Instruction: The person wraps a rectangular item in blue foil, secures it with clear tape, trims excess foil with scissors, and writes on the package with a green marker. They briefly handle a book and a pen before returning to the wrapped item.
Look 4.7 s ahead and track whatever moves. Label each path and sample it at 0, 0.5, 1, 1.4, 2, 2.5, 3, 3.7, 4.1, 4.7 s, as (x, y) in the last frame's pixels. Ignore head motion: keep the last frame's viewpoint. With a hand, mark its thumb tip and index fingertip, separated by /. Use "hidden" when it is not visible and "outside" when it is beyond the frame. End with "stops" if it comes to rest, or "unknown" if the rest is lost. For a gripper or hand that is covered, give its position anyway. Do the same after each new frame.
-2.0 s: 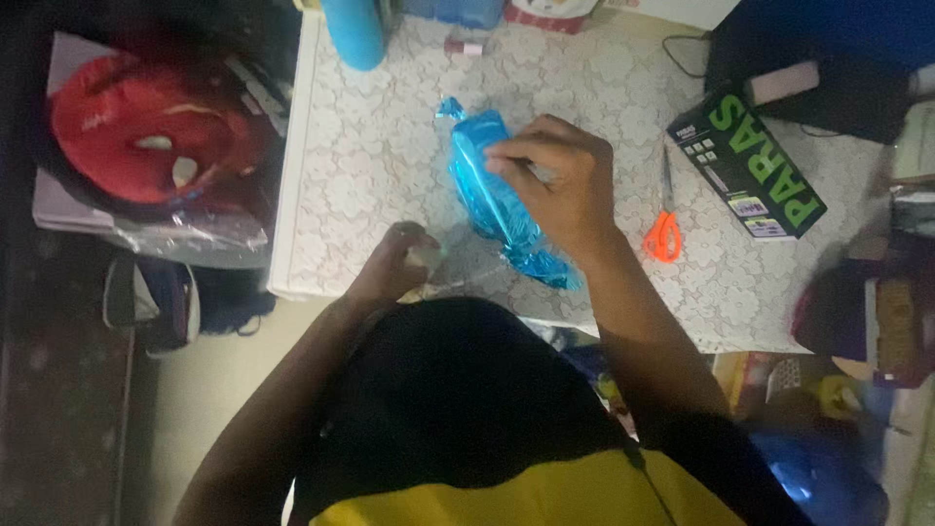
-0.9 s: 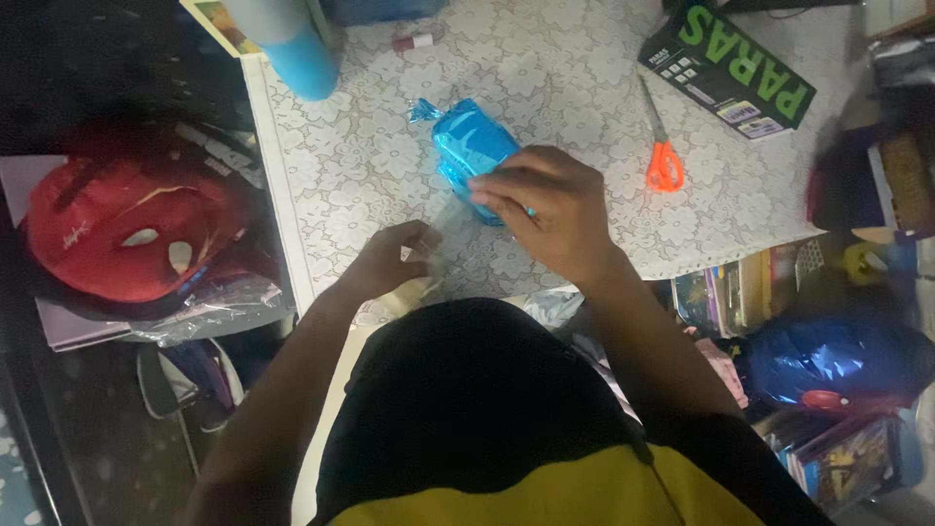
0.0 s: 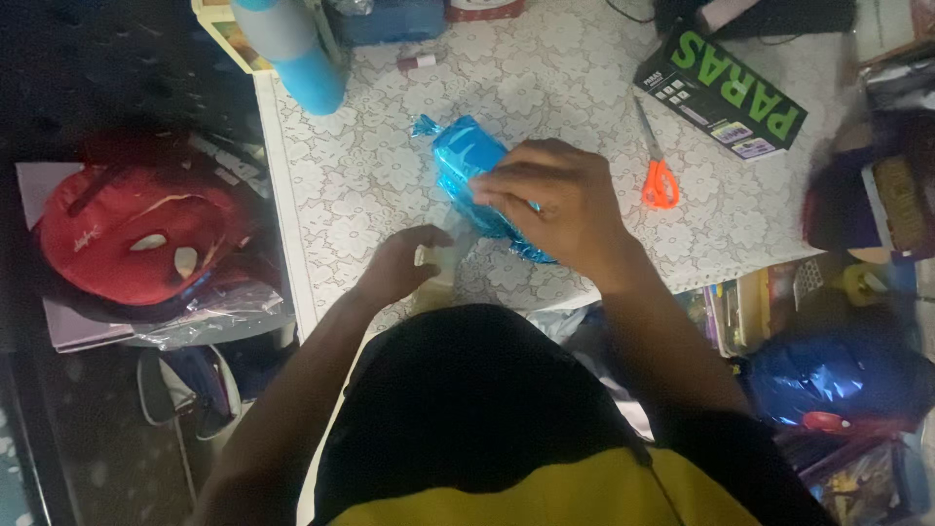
roll of clear tape: (435, 278) (448, 230) stops
orange-handled scissors: (656, 169) (656, 169) (656, 169) (656, 164) (652, 174) (545, 232) (519, 231) (582, 209) (614, 198) (642, 207)
strip of clear tape: hidden hidden hidden hidden hidden hidden hidden (452, 143) (448, 143) (489, 174)
left hand: (441, 273)/(450, 242) (478, 208)/(479, 200) (475, 192)/(480, 187) (474, 167)/(480, 166) (473, 151)/(479, 155) (486, 153)/(489, 158) (484, 158)/(490, 163) (424, 94)/(440, 85) (424, 105)/(438, 95) (442, 115)/(457, 102)
right hand: (475, 195)/(475, 186) (475, 209)/(451, 187) (627, 145)/(642, 127) (644, 206)/(670, 188) (650, 202)/(661, 189) (563, 286)/(570, 218) (532, 284)/(541, 232) (577, 228)/(588, 206) (615, 215)/(627, 213) (509, 205)/(507, 191)

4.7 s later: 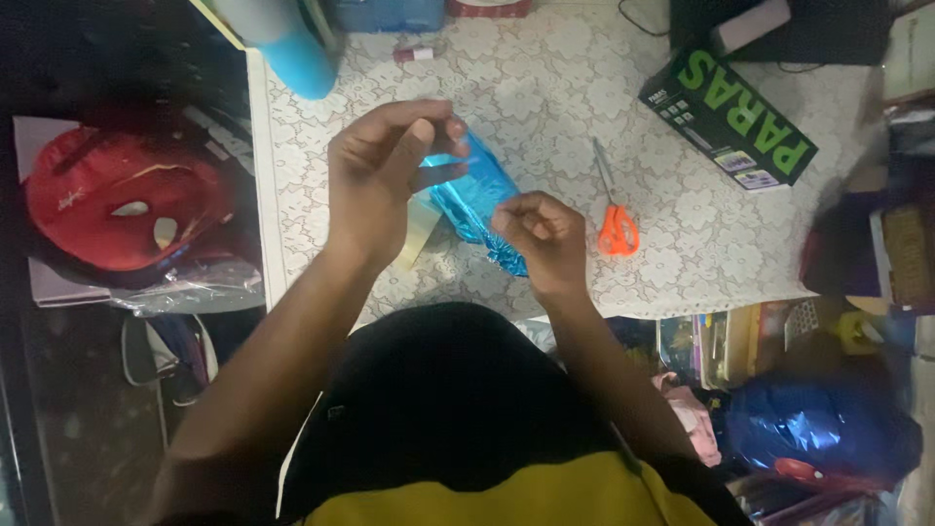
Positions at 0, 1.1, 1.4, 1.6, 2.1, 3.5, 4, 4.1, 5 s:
roll of clear tape: (419, 234) (398, 238) (379, 240) (392, 233) stops
strip of clear tape: (476, 190) (559, 177) (573, 154) (584, 156) (560, 175) (589, 167) (586, 156) (589, 154) (578, 147)
left hand: (426, 129)/(444, 116) (390, 245)/(357, 189) (382, 232)/(354, 184) (473, 215)/(483, 148) (490, 217)/(516, 163) (496, 214)/(529, 163) (536, 173)/(550, 172) (543, 173)/(551, 167) (542, 166)/(529, 160)
right hand: (497, 222)/(498, 205) (599, 180)/(607, 166) (612, 164)/(620, 152) (615, 162)/(624, 152) (580, 186)/(578, 179) (617, 180)/(619, 171) (624, 147)/(627, 140) (630, 143)/(635, 134) (609, 128)/(616, 113)

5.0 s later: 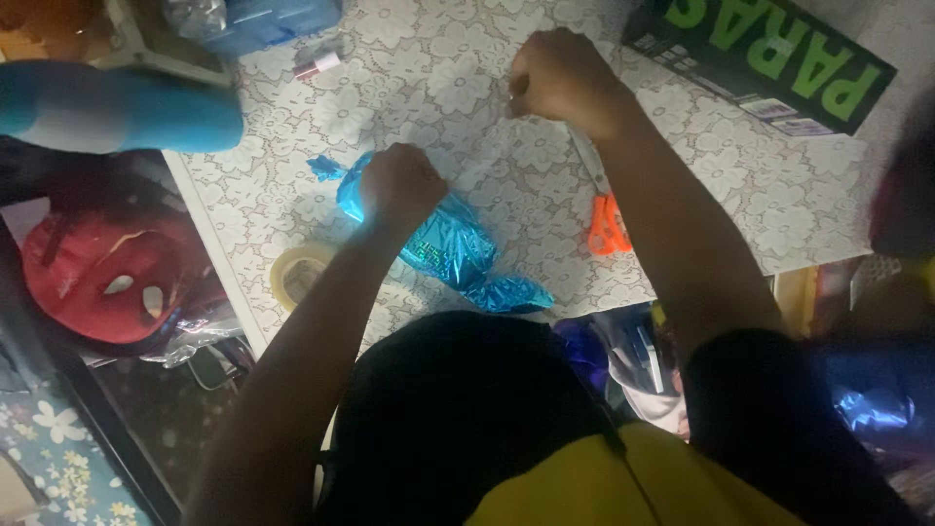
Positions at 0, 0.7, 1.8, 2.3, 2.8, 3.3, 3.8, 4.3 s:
blue foil-wrapped package: (435, 234) (435, 234) (427, 238) (427, 254) (424, 268) (422, 263) (422, 206) (436, 187)
strip of clear tape: (479, 149) (472, 163) (454, 169) (450, 178) (442, 207) hidden hidden hidden
left hand: (437, 182)/(422, 177) (434, 196)/(417, 184) (393, 253)/(410, 188) (391, 270)/(411, 205) (388, 292)/(396, 223) (387, 312)/(365, 208) (412, 246)/(387, 188) (429, 217)/(385, 170)
right hand: (515, 116)/(522, 94) (496, 130)/(503, 112) (492, 149)/(493, 136) (482, 161)/(478, 148) (456, 199)/(449, 198) (423, 239)/(420, 220) (446, 254)/(445, 222) (461, 203)/(465, 205)

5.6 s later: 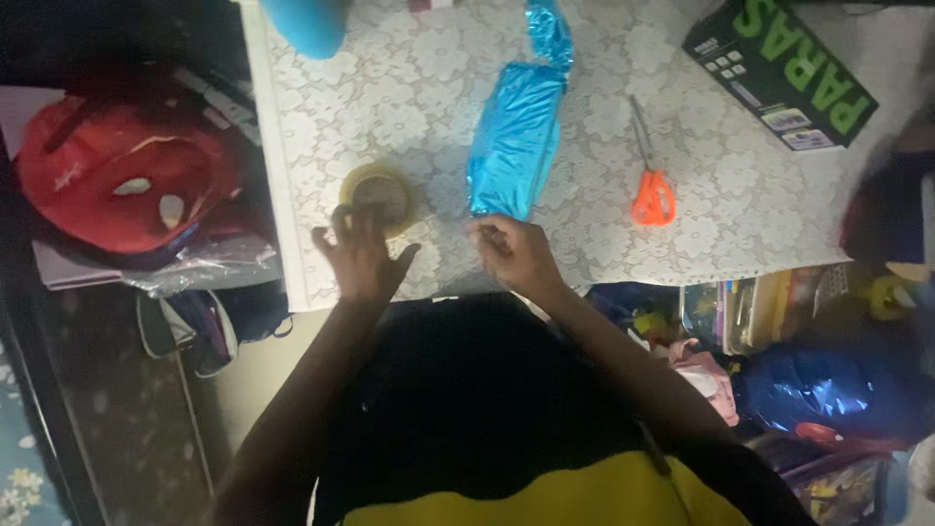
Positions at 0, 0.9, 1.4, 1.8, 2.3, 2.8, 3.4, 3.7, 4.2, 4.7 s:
roll of clear tape: (378, 200) (370, 226) (358, 233) (360, 219) (317, 185) (260, 195) (228, 205) (233, 198) (196, 194) (204, 205)
left hand: (414, 247)/(379, 202) (372, 269)/(360, 248) (322, 229)/(362, 226) (293, 205)/(364, 201) (204, 214)/(303, 170) (329, 262)/(229, 166) (233, 235)/(221, 159) (152, 220)/(207, 167) (111, 233)/(163, 176) (110, 262)/(182, 165)
right hand: (476, 240)/(475, 227) (394, 167)/(379, 172) (354, 288)/(356, 236) (381, 272)/(370, 247) (354, 244)/(360, 185) (281, 257)/(242, 169) (311, 288)/(253, 229) (313, 284)/(233, 237) (304, 283)/(247, 261) (272, 262)/(214, 213)

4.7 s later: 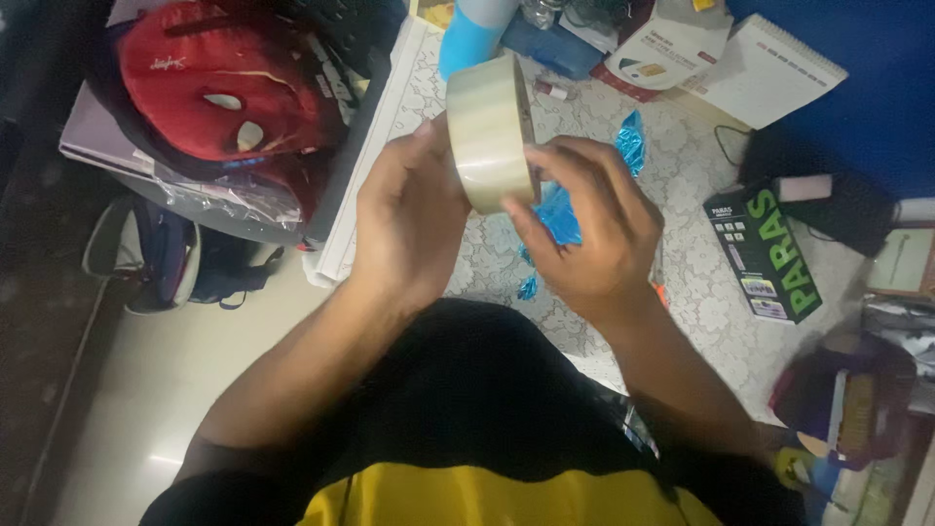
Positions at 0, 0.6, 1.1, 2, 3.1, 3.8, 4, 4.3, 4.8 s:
roll of clear tape: (492, 134) (525, 155) (519, 142) (520, 130) (548, 155) (548, 150) (544, 147) (543, 145) (526, 148)
left hand: (418, 134)/(491, 102) (460, 179)/(440, 110) (512, 223)/(508, 181) (526, 228)/(514, 187) (548, 248)/(552, 189) (534, 246)/(543, 194) (533, 243)/(537, 191) (534, 244)/(535, 200) (529, 248)/(526, 204)
right hand: (499, 198)/(531, 143) (541, 200)/(551, 136) (535, 210)/(575, 128) (538, 212)/(558, 192) (583, 194)/(600, 143) (575, 195)/(603, 149) (554, 212)/(598, 155) (546, 219)/(582, 176) (548, 222)/(565, 203)

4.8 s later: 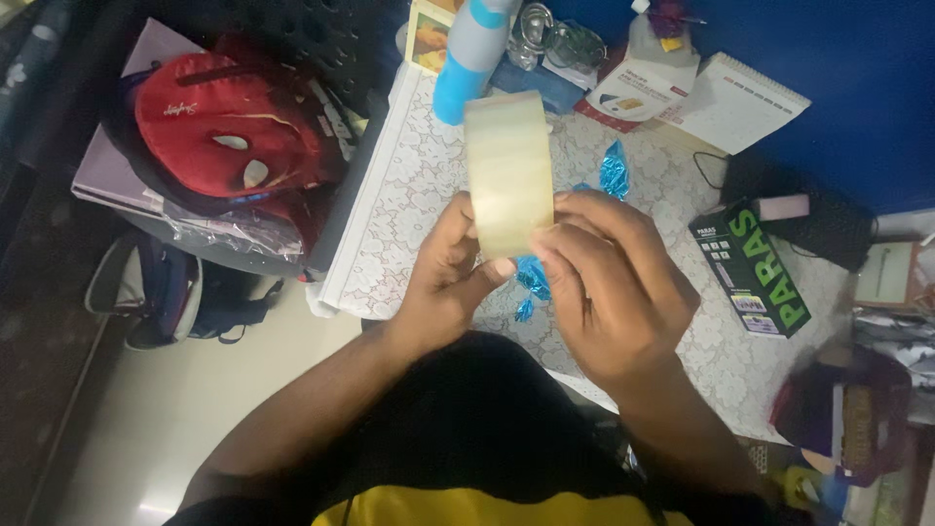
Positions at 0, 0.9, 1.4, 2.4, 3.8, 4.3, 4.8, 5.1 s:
roll of clear tape: (510, 175) (491, 251) (481, 249) (513, 159) (490, 147) (497, 152) (493, 163) (494, 167)
left hand: (517, 267)/(513, 226) (488, 171)/(496, 215) (458, 155)/(486, 206) (513, 240)/(503, 184) (509, 221)/(491, 173) (495, 219)/(494, 156) (466, 196)/(480, 143) (466, 195)/(496, 170)
right hand: (534, 240)/(548, 222) (510, 322)/(519, 230) (491, 317)/(527, 241) (526, 234)/(558, 200) (523, 219)/(539, 209) (527, 217)/(553, 182) (509, 228)/(535, 192) (515, 230)/(542, 175)

